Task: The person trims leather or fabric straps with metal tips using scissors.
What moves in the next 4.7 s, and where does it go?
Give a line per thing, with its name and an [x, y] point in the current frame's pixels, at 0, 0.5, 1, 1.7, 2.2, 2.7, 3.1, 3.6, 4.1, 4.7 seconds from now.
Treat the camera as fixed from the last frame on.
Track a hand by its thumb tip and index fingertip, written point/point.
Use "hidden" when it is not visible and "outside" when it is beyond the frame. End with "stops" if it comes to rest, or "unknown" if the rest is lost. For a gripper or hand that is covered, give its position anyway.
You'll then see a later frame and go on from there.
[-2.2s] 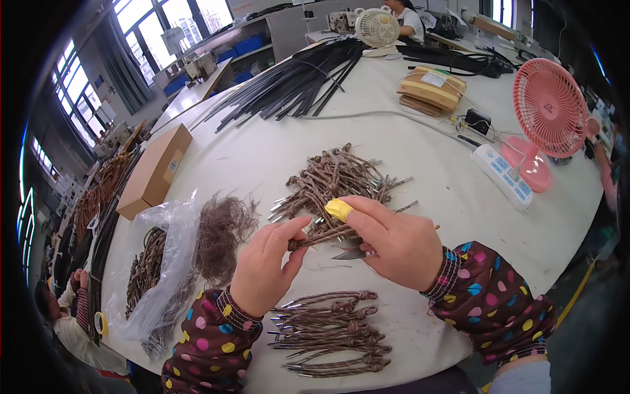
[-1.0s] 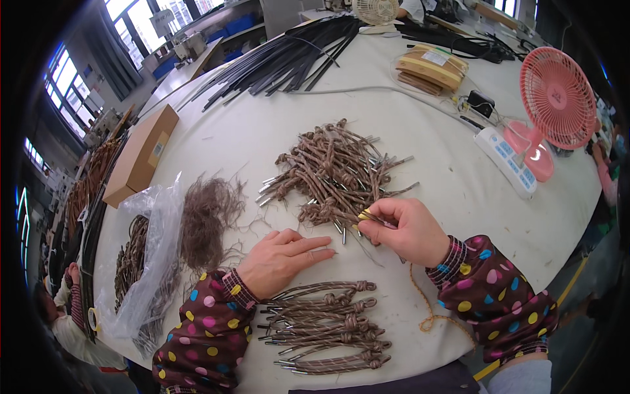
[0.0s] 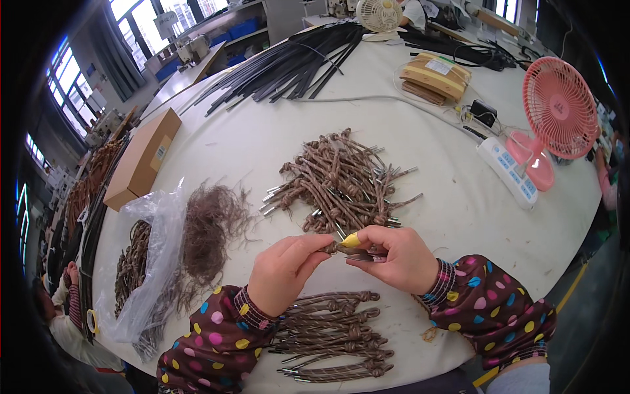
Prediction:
small metal thread snips: [366, 255] [370, 248] [368, 247] [361, 249] [360, 241] [358, 237] [356, 235] [333, 242] [349, 243] [366, 229]
knotted brown cord with metal tips: [343, 249] [344, 245] [349, 243] [343, 256] [347, 257] [343, 262] [344, 256] [343, 259] [325, 242] [334, 230]
left hand: [323, 258]/[327, 236] [304, 242]/[306, 235] [331, 265]/[323, 228] [310, 252]/[316, 237] [310, 246]/[312, 239] [313, 254]/[319, 243] [309, 244]/[311, 241] [313, 245]/[313, 242] [305, 239]/[301, 233] [319, 250]/[310, 236]
right hand: [347, 266]/[351, 243] [351, 254]/[354, 253] [354, 253]/[362, 247] [346, 257]/[349, 268] [338, 249]/[358, 230] [339, 251]/[349, 242] [337, 245]/[354, 235] [334, 252]/[346, 235] [334, 251]/[335, 236] [342, 235]/[341, 234]

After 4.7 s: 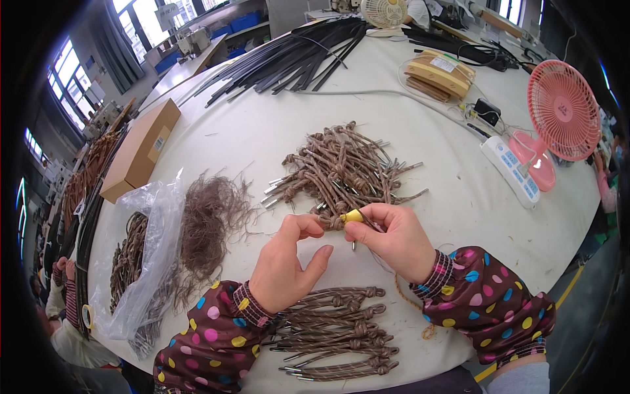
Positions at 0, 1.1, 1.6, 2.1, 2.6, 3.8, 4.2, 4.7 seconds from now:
small metal thread snips: [372, 224] [373, 217] [360, 219] [348, 221] [352, 234] [361, 233] [365, 238] [343, 224]
knotted brown cord with metal tips: [340, 224] [347, 245] [345, 249] [341, 252] [325, 238] [332, 241] [327, 244] [329, 247]
left hand: [323, 245]/[314, 230] [310, 234]/[311, 225] [310, 237]/[314, 227] [308, 236]/[311, 226] [308, 223]/[316, 216] [316, 245]/[316, 241] [316, 246]/[316, 240] [318, 258]/[322, 248]
right hand: [347, 229]/[346, 228] [344, 224]/[357, 217] [334, 236]/[353, 221] [337, 245]/[348, 218] [324, 245]/[332, 207] [341, 247]/[345, 239] [346, 250]/[362, 229] [351, 249]/[359, 245]

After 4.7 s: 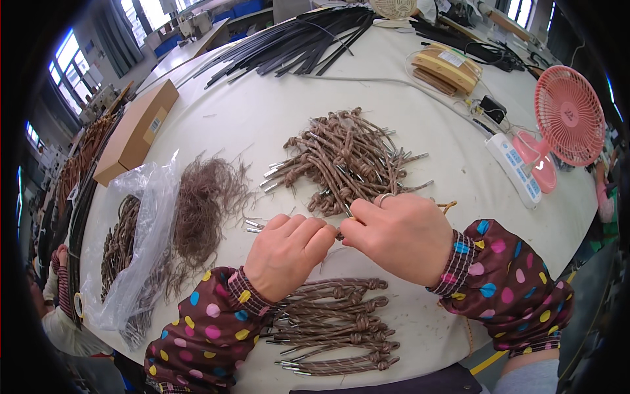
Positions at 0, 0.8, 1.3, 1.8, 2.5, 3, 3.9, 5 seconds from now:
small metal thread snips: [349, 212] [352, 237] [362, 223] [365, 223] [367, 226] [367, 220] [369, 211] [391, 245]
knotted brown cord with metal tips: [334, 234] [321, 234] [339, 229] [340, 231] [331, 230] [333, 231] [329, 218] [329, 278]
left hand: [321, 246]/[326, 236] [316, 225]/[313, 218] [324, 236]/[331, 223] [321, 232]/[328, 225] [319, 230]/[320, 225] [317, 236]/[324, 229] [308, 221]/[315, 205] [311, 246]/[302, 218]
right hand: [357, 238]/[365, 234] [345, 248]/[345, 223] [342, 236]/[348, 228] [343, 236]/[342, 230] [347, 233]/[364, 216] [347, 236]/[362, 227] [347, 226]/[344, 224] [376, 260]/[365, 253]

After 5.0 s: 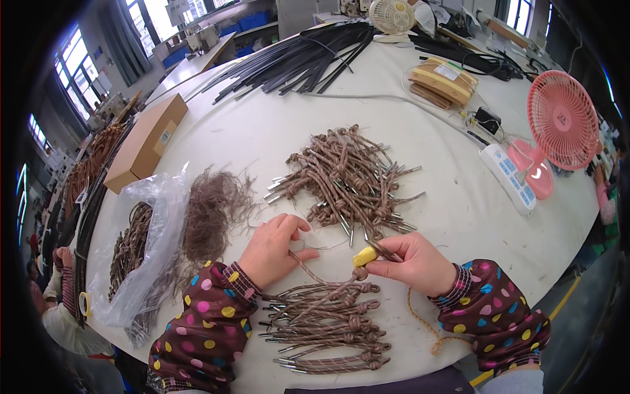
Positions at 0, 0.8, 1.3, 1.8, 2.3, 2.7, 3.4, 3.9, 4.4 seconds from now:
small metal thread snips: [383, 251] [388, 253] [355, 226] [367, 228] [372, 250] [376, 240] [375, 239] [388, 224] [371, 240]
knotted brown cord with metal tips: hidden [288, 189] [327, 243] [336, 233] [349, 257] [352, 241] [352, 240] [371, 233] [352, 238]
left hand: [311, 253]/[303, 228] [271, 203]/[271, 190] [318, 249]/[322, 231] [307, 232]/[306, 214] [323, 258]/[330, 247] [320, 244]/[317, 220] [318, 238]/[312, 215] [310, 234]/[301, 203] [315, 238]/[312, 219]
right hand: [368, 265]/[359, 259] [366, 267]/[362, 261] [345, 232]/[337, 191] [344, 236]/[340, 204] [357, 258]/[360, 256] [358, 243]/[361, 249] [354, 241]/[357, 250] [367, 222]/[366, 233] [353, 240]/[356, 245]

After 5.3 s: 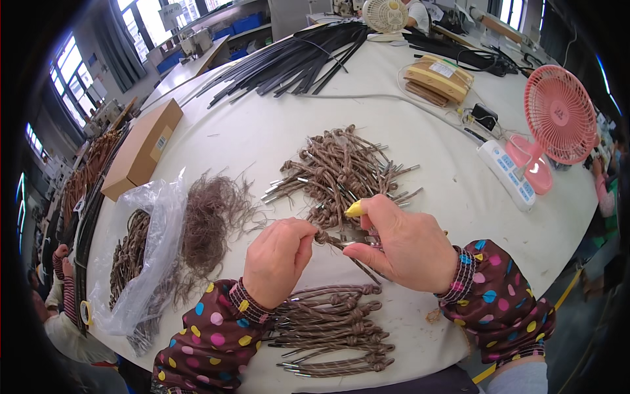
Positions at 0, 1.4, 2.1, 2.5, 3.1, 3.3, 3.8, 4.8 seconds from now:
small metal thread snips: [364, 242] [357, 232] [355, 236] [358, 235] [355, 241] [346, 248] [346, 234] [341, 245]
knotted brown cord with metal tips: [348, 253] [346, 234] [341, 232] [345, 239] [349, 260] [341, 265] [340, 264] [321, 246]
left hand: [306, 237]/[308, 229] [305, 231]/[305, 227] [321, 239]/[316, 219] [320, 241]/[302, 204] [301, 228]/[306, 225] [304, 232]/[307, 232] [305, 236]/[305, 232] [289, 217]/[288, 207]
right hand: [348, 247]/[363, 214] [347, 240]/[345, 227] [340, 243]/[343, 229] [343, 239]/[342, 231] [339, 250]/[335, 256] [332, 257]/[325, 255] [329, 245]/[349, 232] [324, 259]/[329, 225]

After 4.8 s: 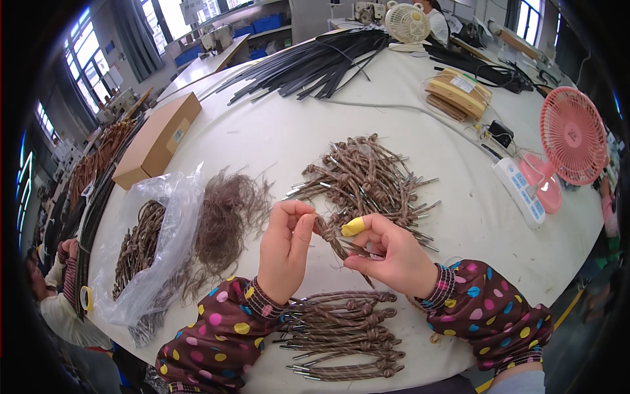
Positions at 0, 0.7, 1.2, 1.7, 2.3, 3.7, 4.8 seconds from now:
small metal thread snips: [360, 251] [374, 250] [375, 251] [377, 251] [371, 256] hidden [376, 246]
left hand: [311, 221]/[311, 211] [338, 255]/[339, 247] [339, 257]/[341, 253] [334, 253]/[334, 247] [343, 265]/[347, 247] [338, 260]/[337, 256] [336, 252]/[344, 232]
right hand: [343, 264]/[349, 231] [358, 260]/[358, 235] [361, 260]/[361, 243] [361, 259]/[372, 241] [365, 261]/[362, 242] [362, 259]/[372, 253] [357, 252]/[361, 248]

